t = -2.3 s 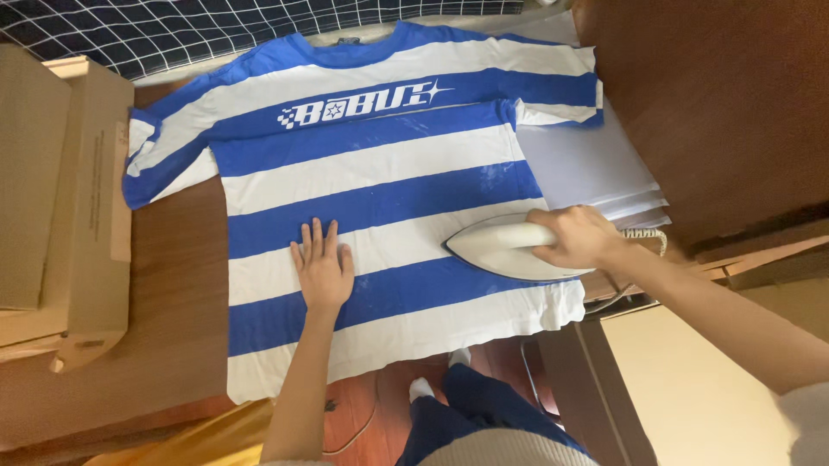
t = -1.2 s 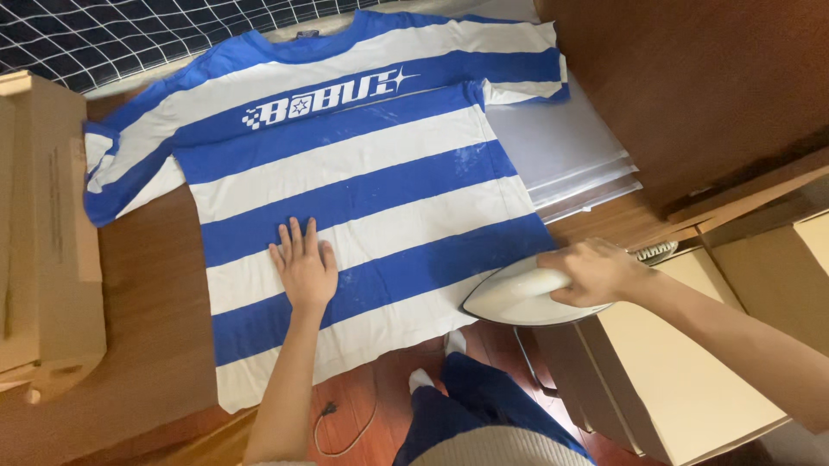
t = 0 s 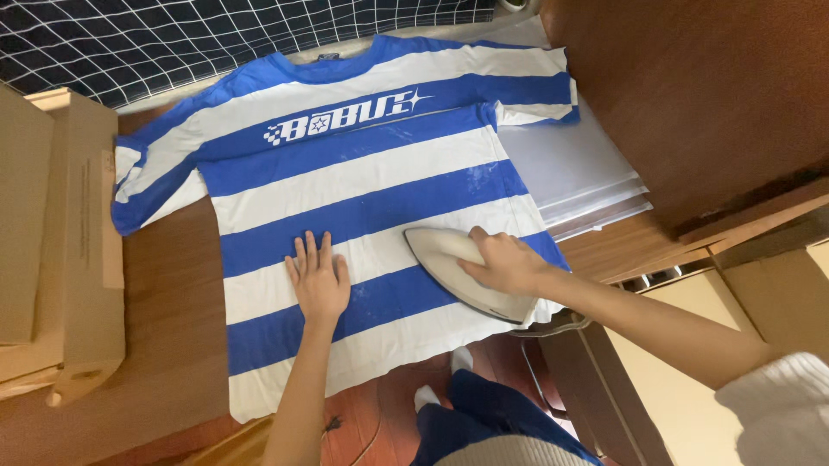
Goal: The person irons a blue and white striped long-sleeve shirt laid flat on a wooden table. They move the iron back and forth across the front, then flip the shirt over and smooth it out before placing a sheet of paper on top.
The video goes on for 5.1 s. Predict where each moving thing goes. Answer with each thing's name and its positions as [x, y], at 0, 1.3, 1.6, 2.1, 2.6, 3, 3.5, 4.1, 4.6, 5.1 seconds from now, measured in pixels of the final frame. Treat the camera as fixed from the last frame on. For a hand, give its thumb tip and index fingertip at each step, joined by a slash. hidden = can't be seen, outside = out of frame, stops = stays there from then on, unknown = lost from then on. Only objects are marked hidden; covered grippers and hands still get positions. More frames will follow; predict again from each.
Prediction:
white clothes iron: [469, 272] [472, 192] [502, 181] [527, 169] [433, 202] [387, 217] [365, 270] [367, 365] [339, 233] [308, 228]
left hand: [340, 257]/[328, 234] [342, 258]/[330, 235] [342, 259]/[330, 236] [342, 258]/[330, 236] [298, 267]/[276, 235] [218, 309]/[193, 281] [221, 313]/[199, 286] [222, 312]/[200, 287] [221, 314]/[194, 287] [214, 316]/[183, 287]
right hand: [464, 267]/[475, 249] [465, 170]/[472, 160] [496, 161]/[502, 146] [526, 139]/[528, 144] [428, 174]/[436, 175] [375, 193]/[384, 185] [350, 267]/[353, 236] [373, 366]/[362, 334] [328, 215]/[350, 205] [290, 213]/[306, 196]

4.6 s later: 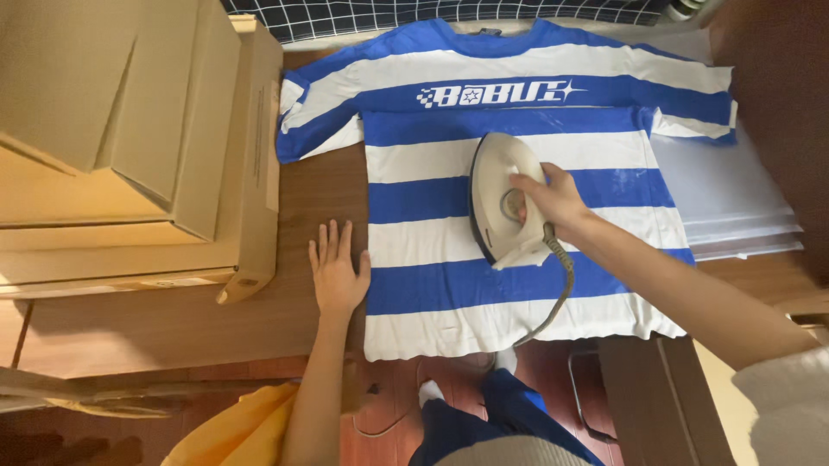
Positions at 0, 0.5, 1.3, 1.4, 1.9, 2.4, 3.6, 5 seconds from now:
white clothes iron: [509, 201] [471, 190] [441, 279] [442, 293] [462, 311] [500, 194] [484, 293] [451, 222]
left hand: [365, 254]/[349, 223] [362, 254]/[344, 220] [352, 249]/[342, 221] [350, 248]/[342, 223] [352, 250]/[345, 227] [353, 251]/[340, 225] [367, 255]/[347, 222] [348, 248]/[335, 222]
right hand: [510, 180]/[523, 176] [464, 172]/[471, 160] [443, 274]/[430, 254] [445, 290]/[430, 271] [468, 310]/[452, 279] [505, 187]/[499, 158] [497, 298]/[472, 277] [449, 211]/[438, 188]

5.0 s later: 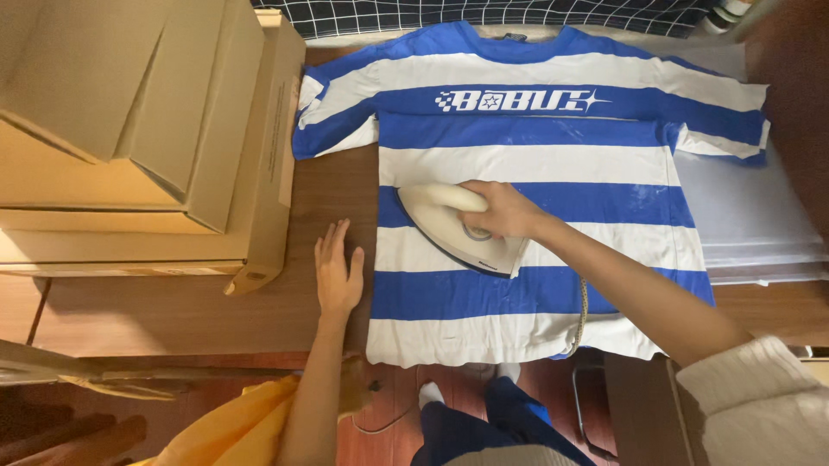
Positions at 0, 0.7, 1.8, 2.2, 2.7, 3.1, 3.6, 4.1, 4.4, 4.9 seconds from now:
white clothes iron: [464, 228] [468, 322] [586, 325] [625, 304] [649, 286] [664, 321] [683, 297] [696, 314] [719, 334] [726, 278]
left hand: [359, 247]/[348, 220] [361, 248]/[353, 224] [380, 255]/[362, 226] [424, 237]/[414, 205] [450, 241]/[442, 211] [449, 240]/[440, 211] [450, 241]/[442, 212] [451, 241]/[442, 213] [455, 241]/[443, 210] [602, 234]/[607, 247]
right hand: [463, 218]/[453, 193] [471, 329]/[451, 301] [592, 336]/[576, 302] [655, 320]/[637, 286] [668, 301]/[654, 268] [681, 344]/[662, 307] [709, 313]/[710, 283] [720, 325]/[724, 299] [752, 343]/[739, 310] [758, 310]/[756, 284]

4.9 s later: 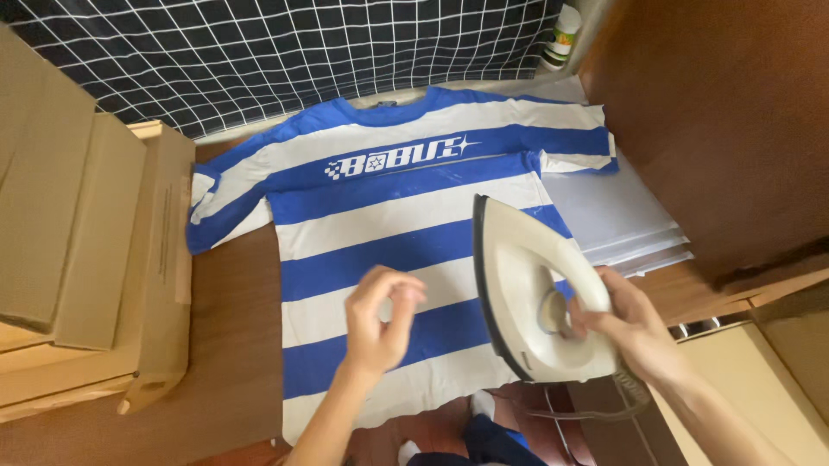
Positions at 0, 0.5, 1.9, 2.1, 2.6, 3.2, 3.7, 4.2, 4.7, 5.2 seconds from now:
white clothes iron: [538, 295] [424, 233] [185, 329] [182, 319] [167, 312] [165, 338] stops
left hand: [408, 286]/[423, 294] [462, 271]/[437, 265] [179, 342]/[180, 355] [176, 333]/[180, 353] [170, 346]/[162, 357] [169, 370]/[150, 374] [354, 308]/[308, 290] [375, 296]/[352, 278] [370, 298]/[348, 279] [331, 242]/[322, 229]
right hand: [576, 316]/[572, 292] [426, 319]/[439, 282] [458, 276]/[453, 254] [457, 275]/[452, 252] [454, 274]/[449, 247] [446, 281]/[449, 248] [492, 232]/[486, 215] [506, 226]/[498, 202] [508, 219]/[502, 199] [516, 204]/[506, 189]

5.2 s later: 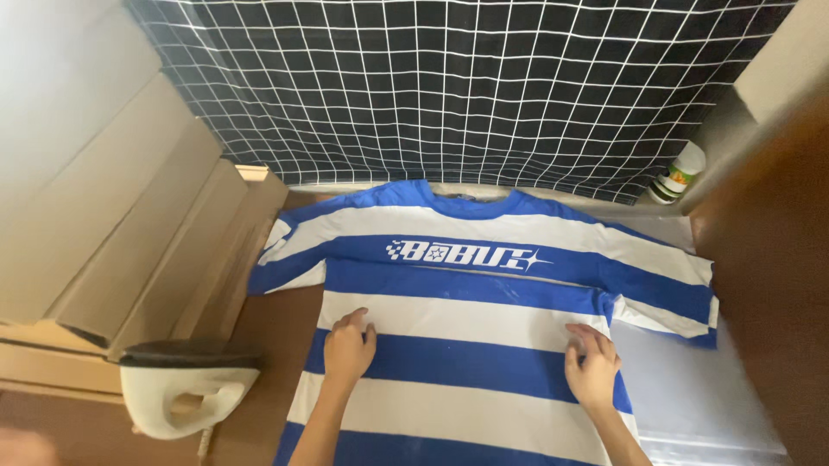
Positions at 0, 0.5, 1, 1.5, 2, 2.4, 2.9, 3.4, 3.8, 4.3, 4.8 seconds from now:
blue and white striped shirt: [464, 337] [464, 337] [464, 337] [466, 276] [468, 289] [458, 343] [449, 399] outside outside outside outside
left hand: [368, 327]/[365, 310] [378, 233]/[379, 222] [369, 205]/[367, 189] [368, 215]/[364, 197] [396, 213]/[389, 221] [385, 257]/[384, 271] [363, 315]/[365, 320] [333, 457]/outside outside outside outside
right hand: [574, 350]/[567, 328] [546, 263]/[536, 254] [546, 225]/[547, 212] [542, 224]/[556, 200] [548, 236]/[564, 234] [554, 297]/[567, 290] [570, 362]/[573, 362] outside outside outside outside

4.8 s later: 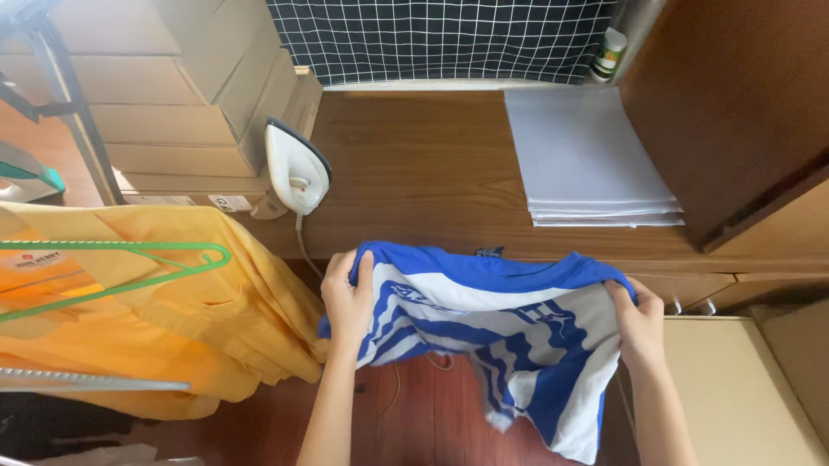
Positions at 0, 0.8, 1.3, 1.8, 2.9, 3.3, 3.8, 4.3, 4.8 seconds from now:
blue and white striped shirt: [492, 324] [509, 338] [478, 324] [481, 383] [493, 286] [479, 308] [554, 331] [592, 319] [593, 334]
left hand: [365, 253]/[369, 250] [527, 292]/[524, 280] [494, 283]/[491, 295] [497, 319]/[483, 324] [342, 267]/[332, 261] [330, 286]/[335, 300] [430, 315]/[411, 296] [503, 330]/[488, 303] [520, 338]/[516, 322]
right hand: [609, 279]/[605, 274] [539, 286]/[547, 266] [551, 280]/[534, 274] [511, 314]/[514, 274] [657, 239]/[649, 249] [632, 241]/[627, 253] [593, 247]/[587, 255] [683, 220]/[667, 230] [768, 254]/[734, 280]

